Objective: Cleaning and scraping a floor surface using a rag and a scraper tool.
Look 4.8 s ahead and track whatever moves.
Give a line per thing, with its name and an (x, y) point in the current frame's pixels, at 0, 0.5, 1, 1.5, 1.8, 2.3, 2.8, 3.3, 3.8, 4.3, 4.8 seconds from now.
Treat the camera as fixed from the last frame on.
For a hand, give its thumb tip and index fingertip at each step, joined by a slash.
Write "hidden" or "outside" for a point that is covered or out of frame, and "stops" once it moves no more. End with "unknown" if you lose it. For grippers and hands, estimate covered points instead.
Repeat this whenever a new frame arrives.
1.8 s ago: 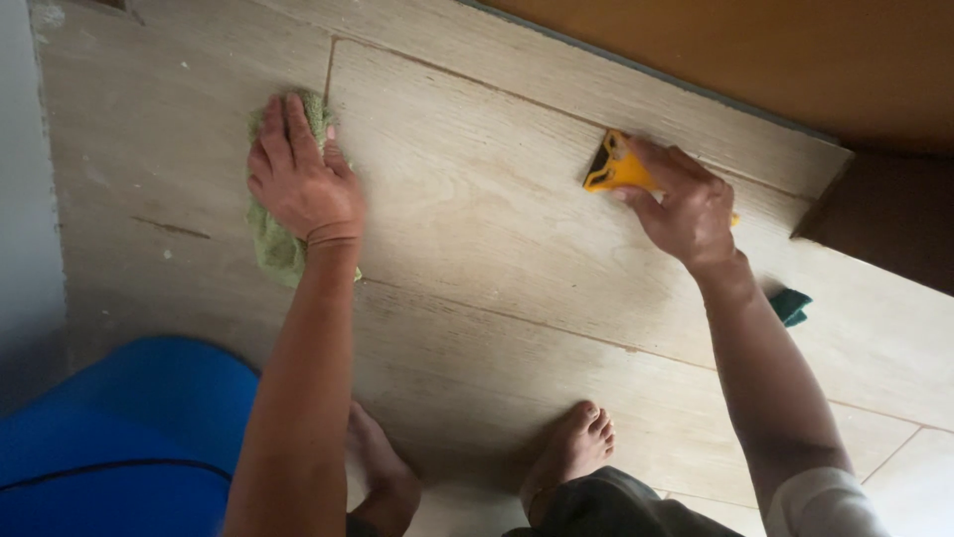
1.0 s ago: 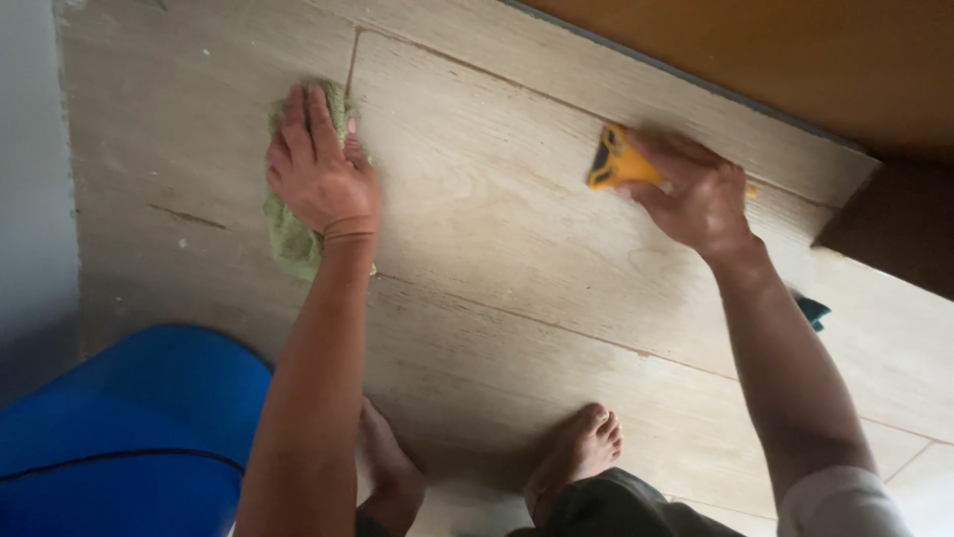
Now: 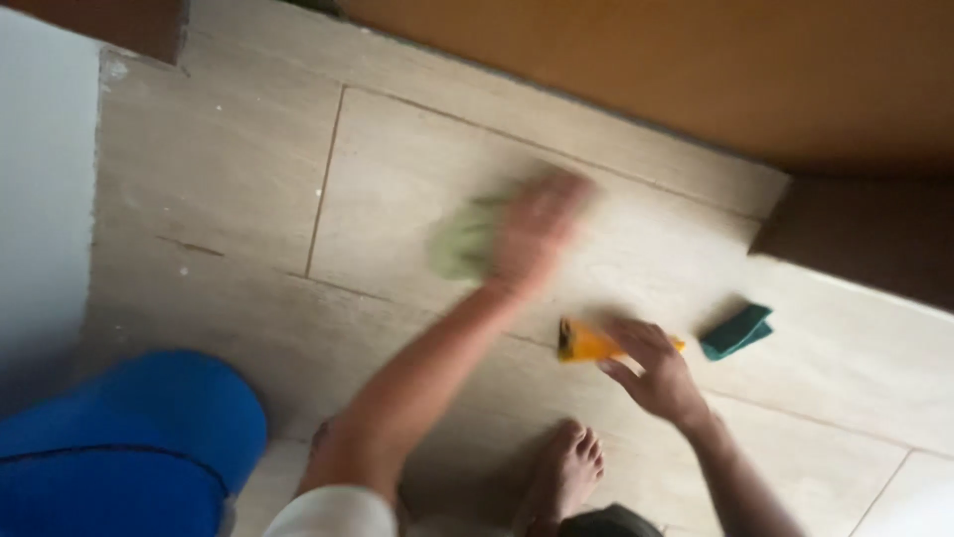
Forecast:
light green rag: (480, 236) (314, 174) (241, 236) (225, 235) (223, 240) (218, 238) (225, 238) (223, 238) (222, 235) (228, 231) (220, 238)
dark green scouring pad: (736, 331) (750, 323) (609, 189) (397, 121) (532, 161) (583, 188) (559, 196) (510, 183) (679, 183) (538, 154) (484, 159)
left hand: (571, 221)/(581, 180) (382, 148)/(392, 103) (313, 207)/(283, 170) (299, 203)/(270, 166) (295, 207)/(264, 168) (296, 204)/(265, 168) (301, 208)/(272, 169) (302, 209)/(273, 169) (297, 205)/(270, 166) (308, 204)/(279, 166) (299, 208)/(268, 169)
right hand: (605, 361)/(611, 328) (720, 331)/(769, 314) (624, 200)/(623, 165) (442, 146)/(415, 121) (557, 178)/(537, 155) (607, 193)/(604, 187) (591, 204)/(584, 189) (534, 203)/(513, 177) (678, 176)/(680, 172) (560, 177)/(547, 148) (516, 185)/(486, 151)

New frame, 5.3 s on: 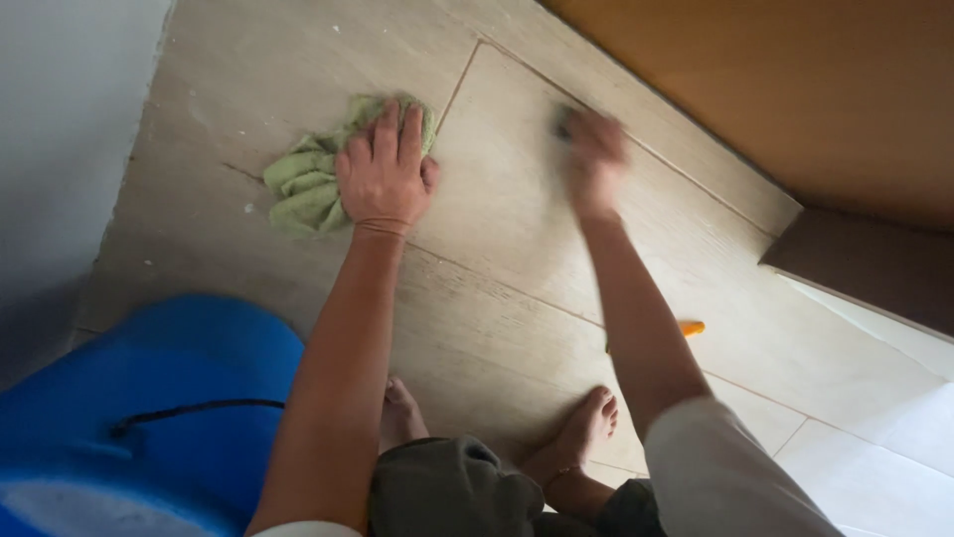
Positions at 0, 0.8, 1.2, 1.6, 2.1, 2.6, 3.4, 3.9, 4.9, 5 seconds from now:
light green rag: (331, 170) (571, 232) (531, 170) (351, 156) (319, 175) (317, 172) (314, 168) (311, 165) (307, 176) (324, 180)
yellow scraper: (686, 328) (686, 328) (686, 328) (686, 328) (628, 289) (529, 165) (534, 152) (537, 150) (577, 166) (621, 195)
dark green scouring pad: (566, 124) (723, 302) (717, 325) (504, 292) stops
small dark scraper blade: (611, 343) (611, 343) (611, 343) (608, 299) (604, 249) (520, 135) (523, 128) (524, 129) (559, 143) (612, 165)
left hand: (415, 154)/(411, 106) (645, 264)/(654, 250) (586, 177)/(627, 147) (405, 118)/(398, 79) (379, 135)/(357, 95) (370, 131)/(352, 93) (369, 126)/(350, 88) (363, 125)/(346, 87) (365, 129)/(348, 93) (385, 131)/(363, 97)
right hand: (587, 143)/(570, 118) (719, 304)/(733, 299) (714, 335)/(732, 325) (587, 337)/(599, 304) (633, 285)/(646, 262) (544, 164)/(566, 126) (546, 154)/(564, 109) (549, 156)/(566, 111) (584, 171)/(596, 139) (618, 201)/(631, 171)

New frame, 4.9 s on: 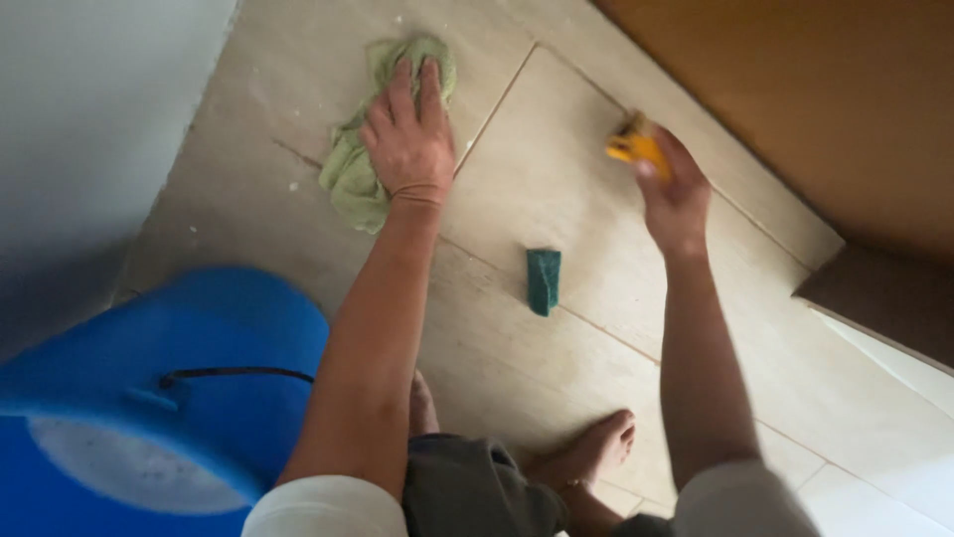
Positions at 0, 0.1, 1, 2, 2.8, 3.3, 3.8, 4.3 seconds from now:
light green rag: (373, 137) (387, 143) (383, 139) (205, 435) (167, 439) (133, 491) outside outside
yellow scraper: (644, 149) (681, 180) (624, 254) (607, 241) stops
small dark scraper blade: (625, 128) (672, 154) (624, 220) (610, 202) stops
left hand: (432, 98)/(425, 59) (450, 103)/(437, 65) (421, 71)/(396, 43) (184, 427)/(169, 399) (141, 498)/(109, 477) (170, 508)/(136, 474) outside outside/(3, 513)
right hand: (640, 162)/(656, 133) (671, 195)/(686, 168) (634, 291)/(667, 268) outside outside (76, 490)/(131, 416) (65, 496)/(63, 482) (101, 480)/(165, 415)

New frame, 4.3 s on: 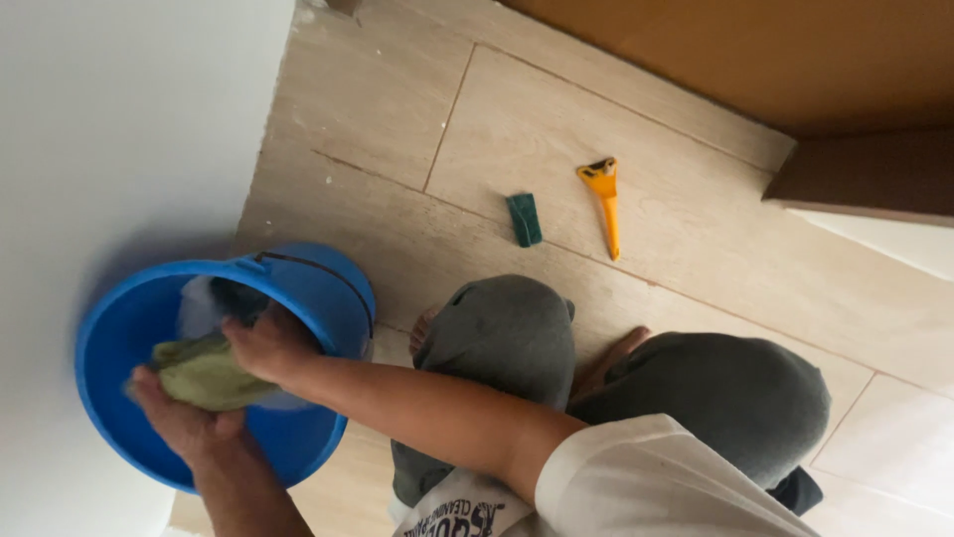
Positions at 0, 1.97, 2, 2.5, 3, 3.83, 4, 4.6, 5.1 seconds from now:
light green rag: (212, 373) (256, 371) (260, 376) (295, 409) (314, 397) hidden hidden (423, 204) (503, 237)
left hand: (138, 377)/(172, 337) (241, 385)/(265, 371) (252, 385)/(276, 371) (320, 389)/(326, 381) (323, 396)/(336, 382) (353, 373)/(347, 374) (336, 355)/(332, 354) (399, 123)/(388, 92) (443, 300)/(439, 239)

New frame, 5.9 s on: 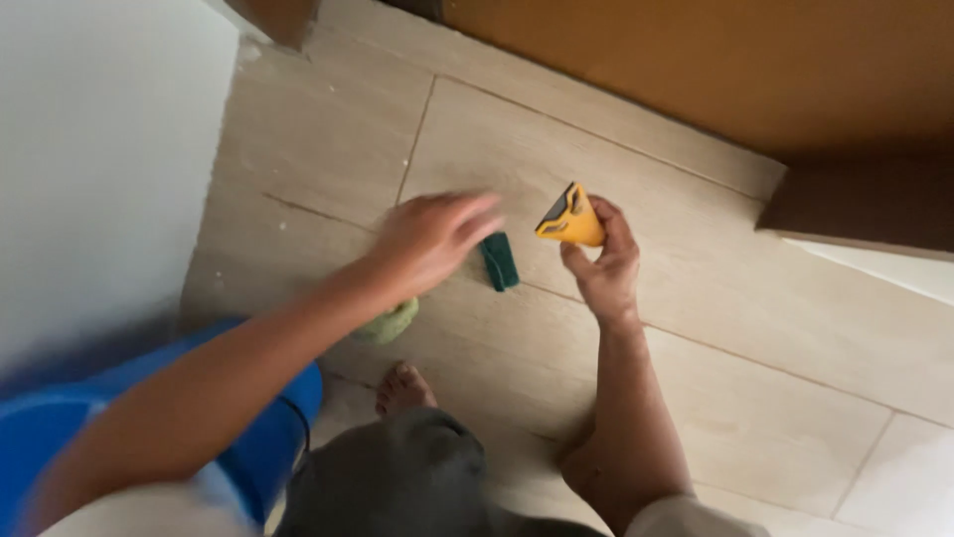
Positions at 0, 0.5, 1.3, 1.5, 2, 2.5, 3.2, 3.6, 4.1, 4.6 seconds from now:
yellow scraper: (580, 225) (611, 246) stops
small dark scraper blade: (555, 207) (570, 162) (746, 211) (748, 200) (748, 200) (744, 201) (741, 202) stops
left hand: (495, 223)/(492, 201) (565, 171)/(566, 182) (504, 137)/(516, 116) (490, 140)/(503, 119) stops
right hand: (566, 240)/(586, 201) (585, 254)/(615, 225) (743, 225)/(750, 222) (749, 213)/(750, 212) stops

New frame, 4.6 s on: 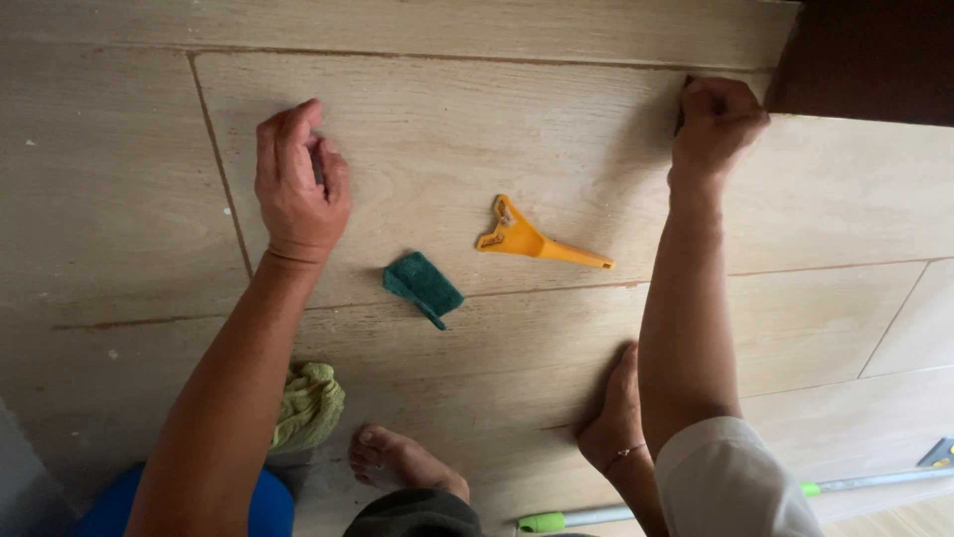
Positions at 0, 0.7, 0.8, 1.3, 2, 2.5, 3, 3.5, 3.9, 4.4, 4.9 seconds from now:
light green rag: (307, 404) (307, 404) (307, 404) (307, 404) (285, 420) (523, 248) (558, 58) (277, 153) (282, 140) stops
yellow scraper: (534, 242) (534, 242) (534, 242) (534, 242) (492, 232) (472, 289) stops
small dark scraper blade: (686, 94) (681, 93) (683, 94) (678, 97) hidden hidden hidden (624, 90) stops
left hand: (322, 142)/(313, 100) (323, 141)/(314, 99) (322, 141)/(313, 99) (328, 141)/(321, 102) (286, 442)/(283, 375) (438, 218)/(421, 177) (560, 81)/(565, 55) (269, 161)/(262, 143) (278, 152)/(265, 134) stops
right hand: (700, 92)/(695, 87) (694, 92)/(689, 87) (696, 90)/(693, 86) (692, 95)/(690, 90) (504, 292)/(512, 288) (586, 281)/(588, 278) (664, 213)/(667, 218) (635, 91)/(634, 90) (631, 89)/(630, 88) (635, 86)/(633, 88) (638, 86)/(637, 91)

